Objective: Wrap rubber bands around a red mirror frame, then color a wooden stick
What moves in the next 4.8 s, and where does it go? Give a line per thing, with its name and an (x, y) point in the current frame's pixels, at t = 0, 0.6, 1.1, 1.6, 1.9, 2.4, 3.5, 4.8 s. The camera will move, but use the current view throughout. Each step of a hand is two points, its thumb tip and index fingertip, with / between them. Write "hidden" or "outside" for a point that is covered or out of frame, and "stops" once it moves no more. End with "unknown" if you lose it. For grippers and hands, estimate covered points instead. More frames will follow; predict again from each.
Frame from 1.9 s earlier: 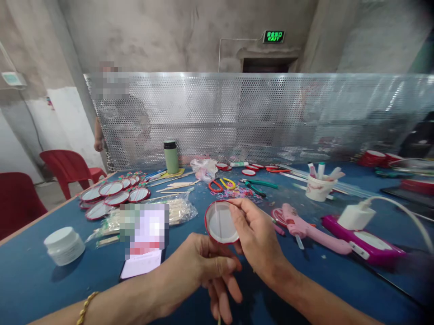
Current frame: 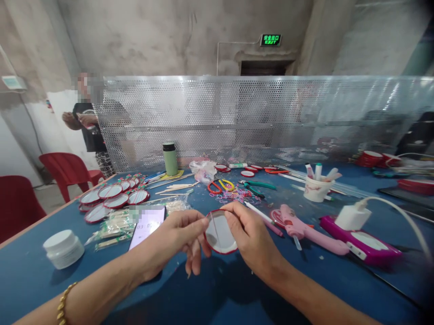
round red-framed mirror: (221, 231) (212, 215) (212, 221) (204, 212) (201, 208) (203, 212) (203, 213) (210, 227)
thin wooden stick: (189, 274) (190, 264) (175, 269) (174, 258) (189, 261) (186, 271) (184, 269) hidden
pale pink rubber band: (215, 227) (202, 214) (203, 219) (197, 212) (201, 217) (204, 220) (203, 220) (206, 225)
left hand: (212, 219)/(212, 242) (209, 211)/(203, 227) (209, 219)/(202, 234) (200, 212)/(194, 223) (203, 218)/(199, 219) (206, 219)/(204, 226) (205, 219)/(201, 225) (208, 208)/(206, 229)
right hand: (227, 211)/(220, 218) (198, 236)/(204, 241) (201, 240)/(204, 251) (206, 224)/(211, 237) (210, 228)/(208, 231) (216, 227)/(212, 235) (215, 230)/(214, 241) (216, 219)/(216, 228)

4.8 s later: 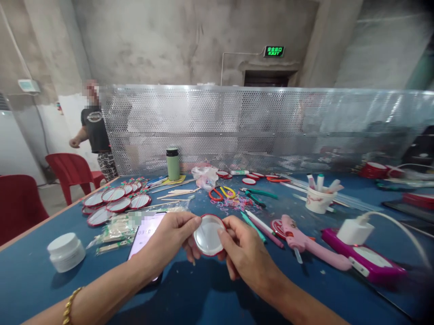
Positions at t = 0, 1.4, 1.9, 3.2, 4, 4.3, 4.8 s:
round red-framed mirror: (210, 236) (206, 236) (206, 228) (218, 233) (216, 251) (216, 253) (218, 254)
thin wooden stick: hidden hidden (192, 265) (213, 282) (210, 301) (206, 299) (203, 300)
pale pink rubber band: (205, 233) (203, 245) (204, 233) (212, 237) (212, 252) (212, 255) (214, 257)
left hand: (209, 217)/(206, 237) (204, 219)/(201, 235) (203, 216)/(208, 221) (221, 231)/(217, 237) (222, 250)/(211, 250) (220, 251)/(210, 251) (220, 252)/(212, 253)

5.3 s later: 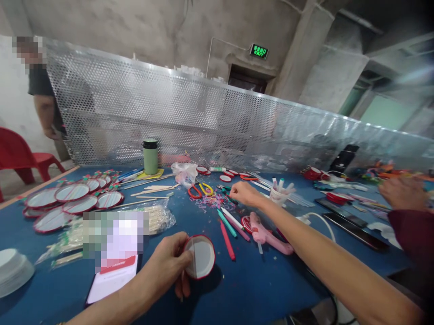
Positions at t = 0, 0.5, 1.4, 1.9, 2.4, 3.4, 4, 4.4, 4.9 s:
round red-framed mirror: (199, 256) (194, 268) (194, 269) (194, 269) (194, 269) (194, 269) (194, 268) (193, 264) (197, 232)
pale pink rubber band: (195, 256) (192, 267) hidden hidden hidden hidden (192, 267) (192, 263) hidden
red rubber band: (229, 195) (203, 220) (193, 233) (190, 232) (191, 238) (195, 238) (209, 209) (204, 215) (202, 217)
left hand: (202, 251)/(192, 254) (185, 253)/(190, 260) (191, 235)/(191, 238) (186, 230)/(189, 231) (188, 232)/(192, 236) (197, 234)/(193, 237) (192, 300)/(196, 246) (191, 286)/(191, 256) (192, 247)/(194, 217)
right hand: (234, 195)/(235, 200) (208, 220)/(207, 227) (197, 231)/(193, 229) (191, 237)/(191, 236) (194, 240)/(195, 248) (206, 246)/(202, 257) (224, 228)/(213, 201) (209, 234)/(202, 208) (198, 233)/(197, 211)

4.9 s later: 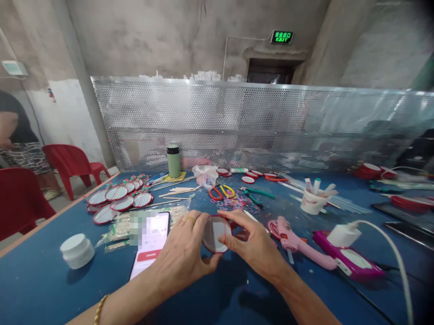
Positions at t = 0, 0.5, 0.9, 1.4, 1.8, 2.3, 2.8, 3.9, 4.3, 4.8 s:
round red-framed mirror: (216, 234) (221, 241) (221, 241) (221, 242) (221, 240) (222, 242) (222, 241) (211, 232) (209, 223) (215, 224)
red rubber band: (221, 219) (220, 230) (220, 231) (221, 234) (220, 234) (220, 234) (219, 233) (217, 236) (213, 227) (219, 228)
left hand: (212, 248)/(213, 219) (216, 255)/(220, 225) (216, 256)/(217, 218) (218, 256)/(220, 220) (219, 255)/(218, 223) (218, 258)/(220, 227) (218, 256)/(219, 223) (211, 246)/(214, 213) (208, 234)/(207, 203) (207, 221)/(209, 208)
right hand: (218, 235)/(217, 213) (213, 242)/(212, 224) (212, 244)/(211, 226) (212, 244)/(210, 227) (212, 243)/(212, 226) (212, 243)/(211, 226) (213, 240)/(211, 225) (217, 231)/(216, 220) (217, 227)/(212, 230) (219, 223)/(218, 229)

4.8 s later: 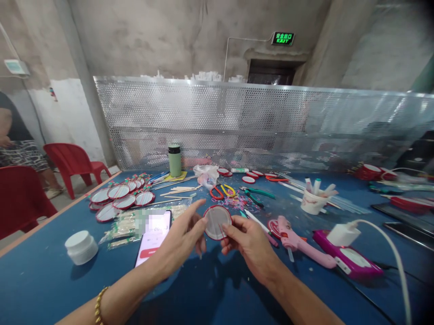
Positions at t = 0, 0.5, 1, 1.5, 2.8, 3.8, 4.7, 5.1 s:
round red-framed mirror: (217, 222) (208, 220) (208, 221) (208, 220) (221, 248) (218, 259) stops
thin wooden stick: (200, 255) (199, 264) (196, 263) (197, 264) (190, 284) hidden hidden hidden
red rubber band: (220, 226) (209, 221) (207, 223) (207, 220) (219, 249) (216, 259) stops
left hand: (209, 219)/(211, 207) (209, 218)/(208, 227) (207, 220)/(206, 227) (210, 218)/(207, 228) (213, 249)/(214, 251) (207, 257)/(211, 258) (207, 259)/(213, 259) (209, 255)/(212, 258)
right hand: (221, 221)/(219, 227) (216, 230)/(208, 221) (218, 242)/(208, 219) (220, 243)/(209, 219) (226, 227)/(219, 228) (229, 239)/(224, 251) (229, 243)/(227, 251) (233, 233)/(225, 233)

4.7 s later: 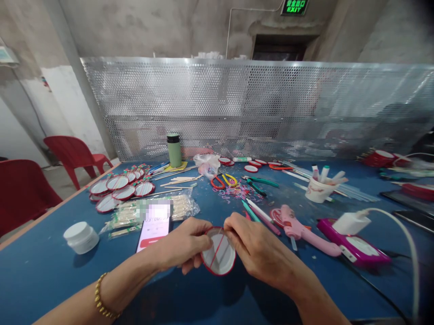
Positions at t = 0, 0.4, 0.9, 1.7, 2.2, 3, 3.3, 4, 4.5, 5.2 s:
round red-framed mirror: (218, 252) (217, 250) (218, 247) (218, 229) (219, 235) (212, 216) (209, 213) (208, 212) (210, 215) (214, 239)
red rubber band: (217, 250) (215, 249) (216, 247) (218, 228) (216, 232) (212, 216) (206, 214) (205, 213) (207, 215) (215, 239)
left hand: (208, 248)/(214, 249) (209, 246)/(213, 247) (211, 243)/(214, 245) (203, 216)/(216, 218) (200, 225)/(215, 219) (218, 224)/(212, 224) (214, 222)/(209, 220) (214, 220)/(209, 219) (216, 223)/(210, 221) (214, 238)/(213, 224)
right hand: (231, 233)/(228, 241) (234, 223)/(226, 223) (226, 231)/(218, 231) (238, 232)/(236, 222) (220, 261)/(223, 248) (263, 177)/(259, 181) (235, 188)/(236, 184) (240, 185)/(241, 181) (242, 189)/(244, 188) (243, 191)/(243, 193)

